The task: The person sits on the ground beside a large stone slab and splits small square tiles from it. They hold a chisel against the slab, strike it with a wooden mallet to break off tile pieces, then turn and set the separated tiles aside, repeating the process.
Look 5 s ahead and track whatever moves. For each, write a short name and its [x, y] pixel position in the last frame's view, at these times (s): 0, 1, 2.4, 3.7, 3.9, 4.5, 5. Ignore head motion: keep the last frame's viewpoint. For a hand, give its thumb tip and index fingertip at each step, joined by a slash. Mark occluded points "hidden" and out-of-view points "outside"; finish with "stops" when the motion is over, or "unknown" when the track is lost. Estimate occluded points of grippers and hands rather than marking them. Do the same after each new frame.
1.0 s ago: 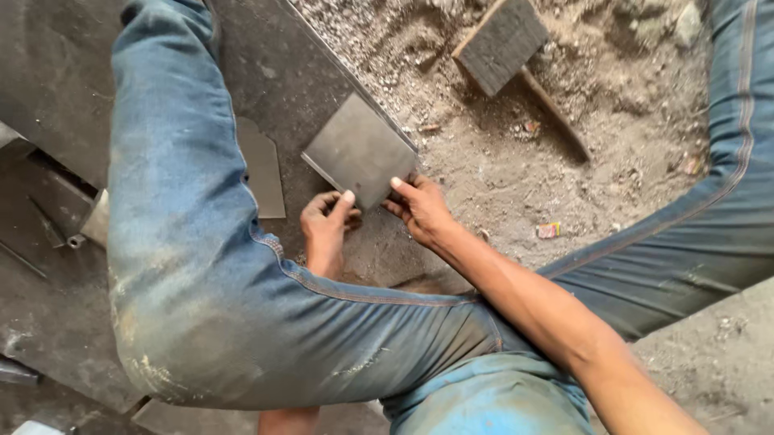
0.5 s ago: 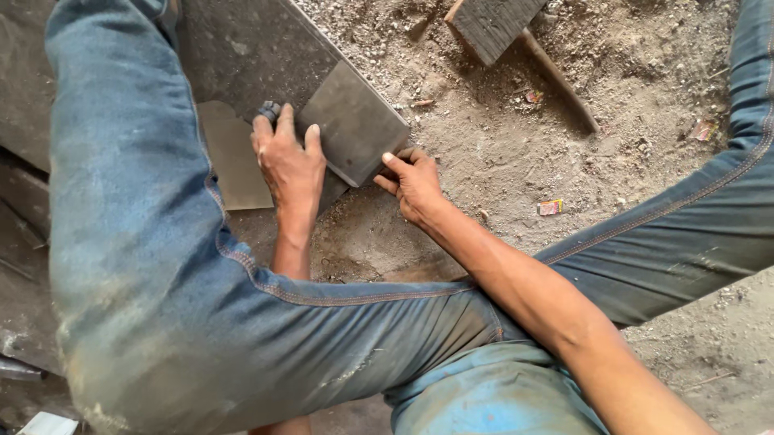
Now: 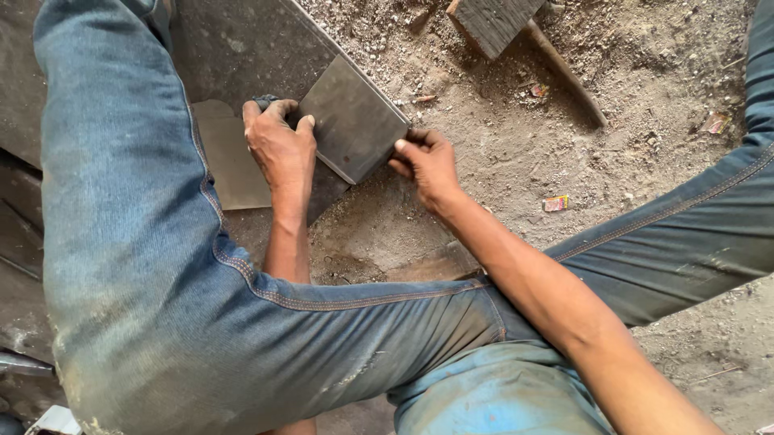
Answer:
right hand: [395, 140]/[398, 134] [404, 135]/[406, 123] [409, 138]/[416, 126] [408, 143]/[415, 131] stops

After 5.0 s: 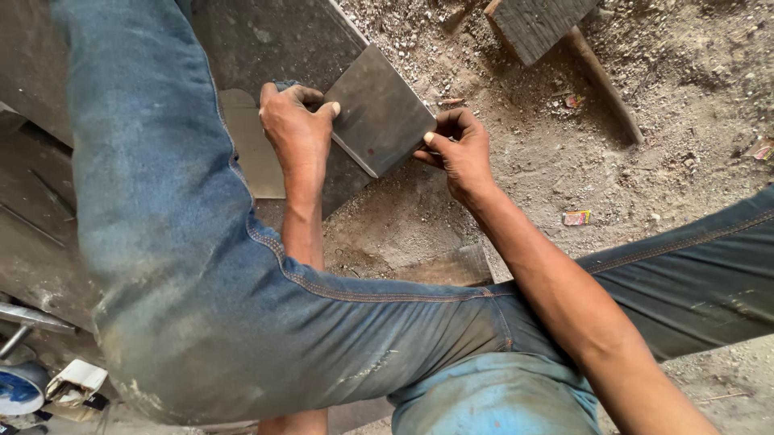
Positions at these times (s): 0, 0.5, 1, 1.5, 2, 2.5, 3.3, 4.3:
wooden mallet: [551, 21] [551, 21] [551, 21] [551, 21] [551, 21] [551, 21] [553, 8] [521, 71]
left hand: [334, 107]/[319, 99] [341, 104]/[329, 76] [411, 144]/[351, 75] [409, 142]/[352, 73] [412, 135]/[352, 65] [416, 140]/[356, 69] [416, 141]/[348, 68] [416, 139]/[348, 66]
right hand: [428, 132]/[435, 122] [423, 126]/[429, 115] [418, 131]/[426, 118] [422, 118]/[424, 117] [421, 110]/[423, 113] [429, 118]/[433, 116] [580, 72]/[603, 67] [523, 142]/[530, 161]

